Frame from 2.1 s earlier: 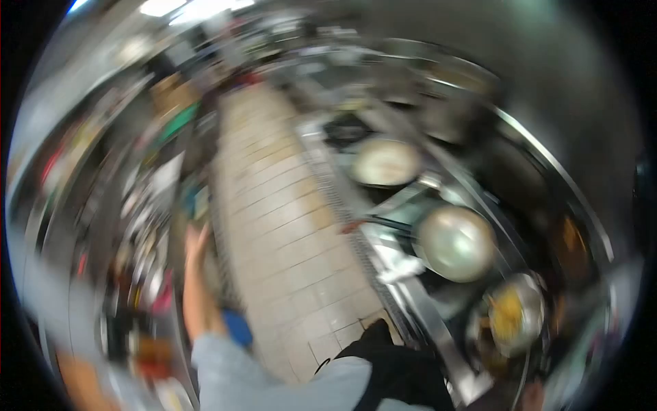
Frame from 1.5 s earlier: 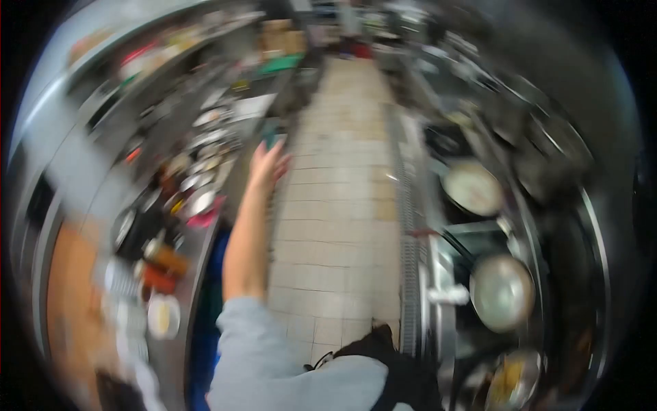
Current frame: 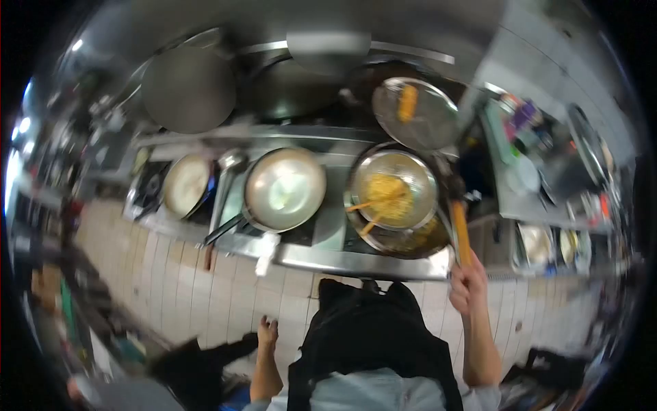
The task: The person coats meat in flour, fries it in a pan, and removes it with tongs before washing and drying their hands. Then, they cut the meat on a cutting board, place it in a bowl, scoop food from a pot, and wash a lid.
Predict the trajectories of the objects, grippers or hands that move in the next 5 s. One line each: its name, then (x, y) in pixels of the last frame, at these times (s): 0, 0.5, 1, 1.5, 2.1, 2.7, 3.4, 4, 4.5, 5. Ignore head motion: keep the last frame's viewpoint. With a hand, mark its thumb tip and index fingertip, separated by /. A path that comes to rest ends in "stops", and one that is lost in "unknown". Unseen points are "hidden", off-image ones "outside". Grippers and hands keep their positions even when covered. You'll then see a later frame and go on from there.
mesh strainer with wooden handle: (416, 115) (397, 171) (402, 170) hidden hidden hidden hidden hidden hidden hidden
golden fried roll: (408, 103) (376, 167) (360, 176) hidden hidden hidden hidden hidden hidden hidden
left hand: (276, 323)/(265, 318) (280, 323)/(269, 318) (271, 347)/(263, 346) (199, 341)/(198, 340) (267, 404)/(273, 407) (206, 377)/(209, 378) (113, 309)/(115, 310) (99, 318)/(103, 321) (77, 331)/(80, 334) (94, 378)/(97, 379)
right hand: (463, 267)/(460, 245) (449, 311)/(447, 291) (447, 316)/(449, 293) (242, 294)/(237, 277) (178, 287)/(172, 284) (155, 296)/(156, 293) (119, 262)/(120, 263) (94, 265)/(96, 264) (95, 268)/(98, 268) (85, 283)/(88, 283)

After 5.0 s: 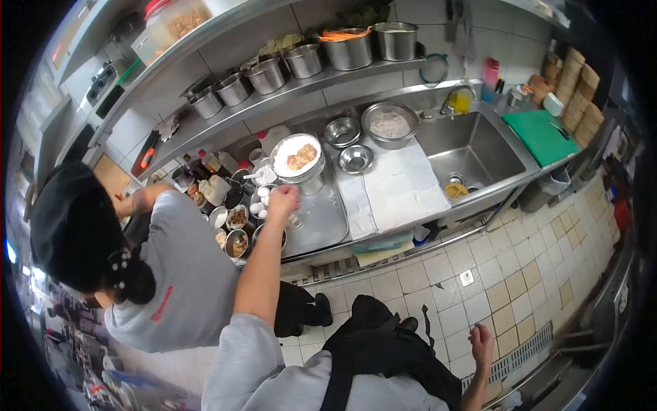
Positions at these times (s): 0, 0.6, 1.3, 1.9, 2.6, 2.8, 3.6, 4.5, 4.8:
metal bowl of flour: (298, 156) (297, 158) (285, 140) (470, 234) outside outside (194, 405) outside outside
piece of meat: (306, 154) (306, 154) (296, 135) (484, 232) outside outside outside outside outside
piece of meat: (295, 162) (295, 162) (283, 145) (462, 240) hidden hidden hidden hidden hidden
left hand: (296, 188)/(299, 190) (274, 162)/(269, 163) (263, 138)/(263, 140) (447, 206)/(452, 207) outside outside outside outside outside
right hand: (475, 330)/(473, 327) (453, 311)/(453, 310) (453, 261)/(456, 260) (486, 238)/(496, 232) outside outside (198, 405)/outside outside outside

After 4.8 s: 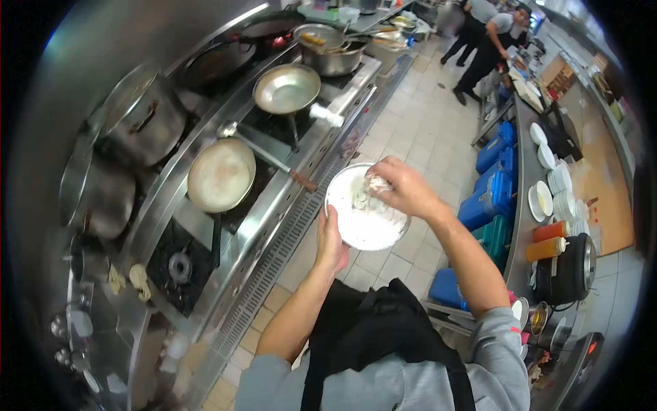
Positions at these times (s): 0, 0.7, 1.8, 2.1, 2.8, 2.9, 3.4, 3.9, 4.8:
metal bowl of flour: (368, 207) (382, 130) (339, 81) (335, 70) (313, 55) (312, 52) (299, 50) (287, 44) (289, 46)
piece of meat: (375, 188) (397, 132) (331, 76) (325, 64) (310, 48) (306, 51) (292, 32) (288, 39) (289, 38)
left hand: (330, 204)/(338, 197) (357, 131)/(355, 129) (315, 81)/(315, 83) (312, 71)/(312, 74) (295, 60)/(294, 63) (294, 59)/(292, 62) (282, 57)/(279, 61) (276, 50)/(272, 54) (276, 49)/(272, 54)
right hand: (376, 195)/(371, 178) (411, 139)/(400, 115) (342, 80)/(328, 72) (335, 64)/(322, 61) (320, 48)/(303, 42) (317, 54)/(299, 47) (296, 34)/(287, 28) (303, 43)/(290, 44) (299, 37)/(284, 35)

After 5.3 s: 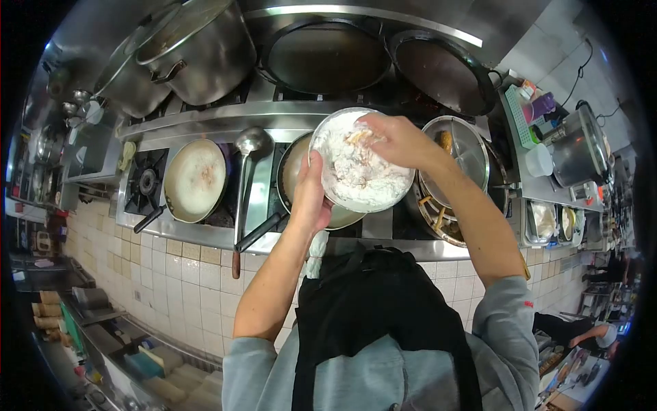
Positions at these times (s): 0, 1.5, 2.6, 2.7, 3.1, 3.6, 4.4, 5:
metal bowl of flour: (361, 160) (366, 162) (364, 166) (364, 167) (359, 161) (352, 150) (345, 154) (352, 149)
piece of meat: (361, 139) (383, 122) (346, 152) (355, 145) (360, 122) (360, 145) (342, 142) (367, 151)
piece of meat: (354, 167) (380, 157) hidden hidden (380, 164) (335, 160) (326, 168) (337, 165)
left hand: (314, 151)/(325, 145) (318, 155)/(328, 149) (321, 160)/(328, 153) (318, 161)/(324, 156) (313, 157)/(323, 149) (307, 152)/(313, 139) (294, 156)/(304, 144) (307, 158)/(314, 146)
right hand: (369, 149)/(358, 124) (391, 138)/(374, 107) (357, 155)/(346, 139) (358, 143)/(351, 129) (363, 124)/(352, 109) (375, 158)/(370, 127) (354, 157)/(346, 125) (383, 165)/(361, 133)

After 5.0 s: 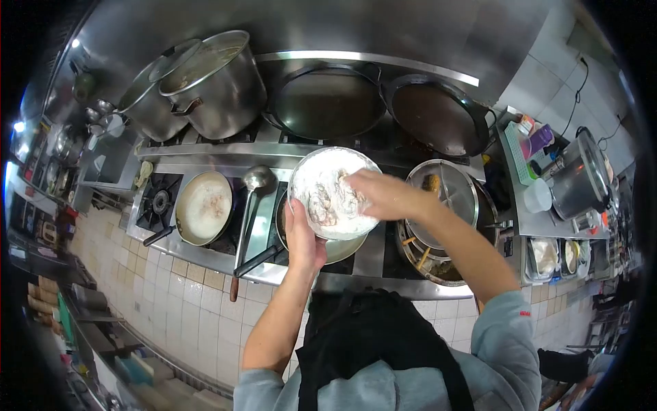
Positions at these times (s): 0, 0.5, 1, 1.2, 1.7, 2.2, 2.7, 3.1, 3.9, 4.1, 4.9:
metal bowl of flour: (336, 193) (329, 187) (337, 176) (337, 177) (345, 174) (356, 161) (318, 179) (334, 169) (353, 171) (349, 173) (377, 156)
piece of meat: (349, 195) (332, 185) (347, 153) (342, 141) (351, 144) (390, 100) (423, 124) (431, 130) stops
piece of meat: (322, 207) (315, 199) (326, 192) (328, 191) (334, 183) (347, 168) (309, 187) (325, 178) (341, 177) (346, 164) (444, 98)
left hand: (295, 199)/(304, 189) (289, 195)/(296, 186) (292, 180)/(305, 171) (294, 180)/(305, 172) (301, 177)/(316, 172) (314, 161)/(327, 159) (277, 179)/(297, 177) (292, 166)/(311, 167) (318, 168)/(327, 165) (312, 169)/(323, 172) (336, 146)/(350, 151)
right hand: (363, 208)/(345, 178) (346, 208)/(325, 180) (349, 143)/(336, 129) (346, 126)/(335, 113) (347, 126)/(335, 112) (391, 81)/(384, 72) (424, 111)/(422, 106) (458, 115)/(455, 109) (350, 185)/(337, 165) (353, 166)/(350, 153) (447, 95)/(450, 89)

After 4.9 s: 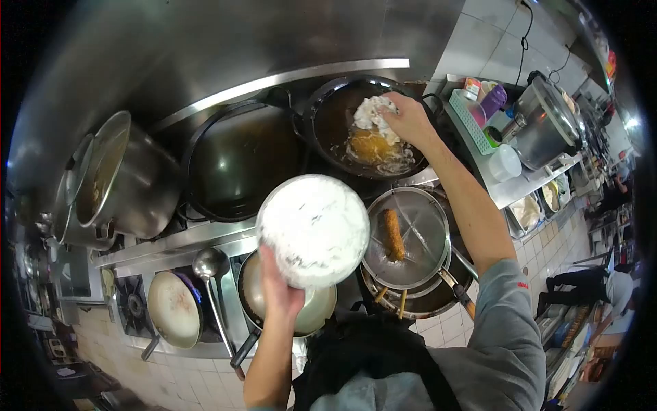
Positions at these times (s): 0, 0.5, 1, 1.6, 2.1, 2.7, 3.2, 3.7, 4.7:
metal bowl of flour: (313, 231) (227, 304) (243, 404) outside outside outside outside hidden hidden
piece of meat: (376, 116) (393, 132) hidden hidden hidden hidden hidden hidden hidden
left hand: (262, 248)/(281, 232) (197, 332)/(210, 308) outside/(234, 404) outside outside outside outside unknown
right hand: (379, 112)/(381, 100) (418, 117)/(420, 105) (338, 170)/(321, 154) (261, 385)/(246, 377) outside outside (280, 409)/(274, 403) (248, 394)/(244, 391) unknown

